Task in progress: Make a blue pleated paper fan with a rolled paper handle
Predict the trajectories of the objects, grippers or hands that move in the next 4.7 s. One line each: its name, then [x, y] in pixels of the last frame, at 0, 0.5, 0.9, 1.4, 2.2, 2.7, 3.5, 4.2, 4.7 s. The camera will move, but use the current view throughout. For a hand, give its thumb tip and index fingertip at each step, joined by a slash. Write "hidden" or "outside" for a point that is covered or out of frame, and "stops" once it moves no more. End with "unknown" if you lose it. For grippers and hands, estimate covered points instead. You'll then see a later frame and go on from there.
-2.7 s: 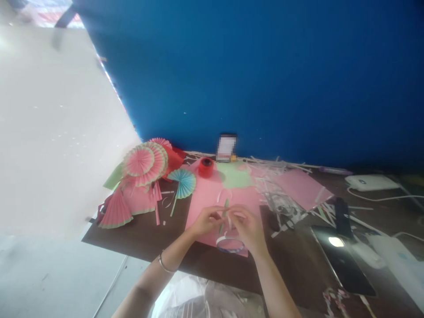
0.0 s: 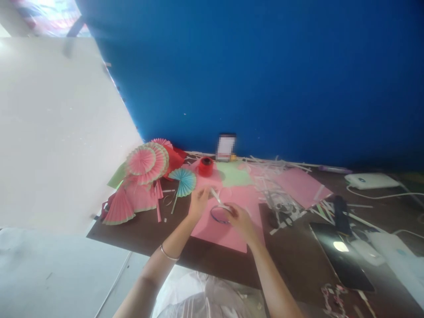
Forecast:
thin roll of double-sided tape: [222, 216] [236, 213] [237, 214] [238, 212] [239, 211] hidden hidden [254, 192] [246, 193]
light green rolled paper handle: [219, 201] [217, 197] [218, 197] [218, 199] [223, 205] [223, 208] [217, 206] [226, 201] [224, 193]
left hand: [209, 186]/[215, 189] [202, 183]/[207, 186] [201, 183]/[207, 184] [201, 183]/[207, 186] [220, 206]/[225, 205] [223, 208]/[225, 209] [219, 192]/[219, 192] [218, 187]/[217, 192] [219, 191]/[221, 194]
right hand: [225, 208]/[223, 204] [236, 215]/[223, 204] [238, 214]/[223, 202] [231, 210]/[226, 201] [231, 207]/[227, 205] [235, 210]/[229, 208] unknown

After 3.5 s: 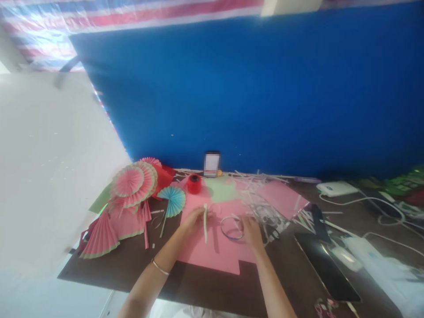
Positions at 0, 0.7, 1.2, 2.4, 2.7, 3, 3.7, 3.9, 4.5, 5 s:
light green rolled paper handle: [205, 223] [214, 218] [212, 209] [215, 214] [216, 214] [215, 214] [211, 203] [216, 209] [215, 214] [213, 214]
left hand: [207, 209]/[207, 209] [206, 204]/[205, 209] [207, 208]/[209, 211] [212, 217]/[215, 220] [212, 217]/[214, 222] [213, 218]/[215, 222] [199, 206]/[203, 209] [204, 210]/[207, 214] [209, 215]/[212, 215] [208, 213]/[209, 216]

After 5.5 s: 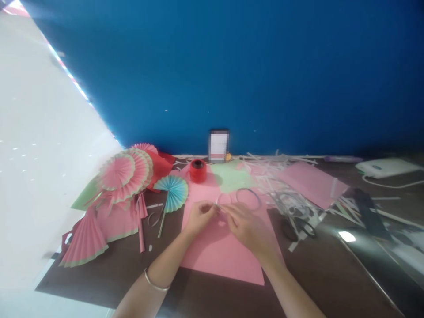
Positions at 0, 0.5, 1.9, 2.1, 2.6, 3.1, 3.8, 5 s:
light green rolled paper handle: [224, 208] [224, 209] [232, 231] [233, 231] [226, 218] [226, 214] [223, 210] [221, 206]
right hand: [231, 214]/[220, 207] [230, 215]/[220, 208] [223, 216]/[220, 221] [221, 217]/[220, 222] [222, 215]/[222, 214] [222, 212]/[220, 212] [233, 218]/[224, 216] [225, 209]/[224, 207]

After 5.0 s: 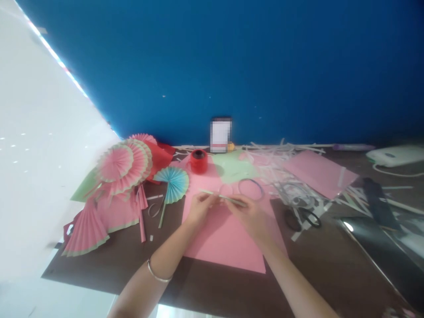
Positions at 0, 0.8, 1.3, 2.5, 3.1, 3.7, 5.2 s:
light green rolled paper handle: [223, 197] [222, 195] [220, 199] [217, 200] [215, 200] [211, 195] [213, 209]
left hand: [217, 193]/[219, 194] [218, 192]/[219, 194] [222, 199]/[219, 195] [226, 200]/[225, 201] [225, 200]/[221, 198] [213, 191]/[216, 191] [178, 178]/[181, 175]
right hand: [227, 200]/[226, 197] [231, 196]/[226, 202] [228, 198]/[228, 207] [230, 199]/[228, 206] [233, 198]/[231, 204] [231, 196]/[233, 211] [230, 211]/[229, 220]

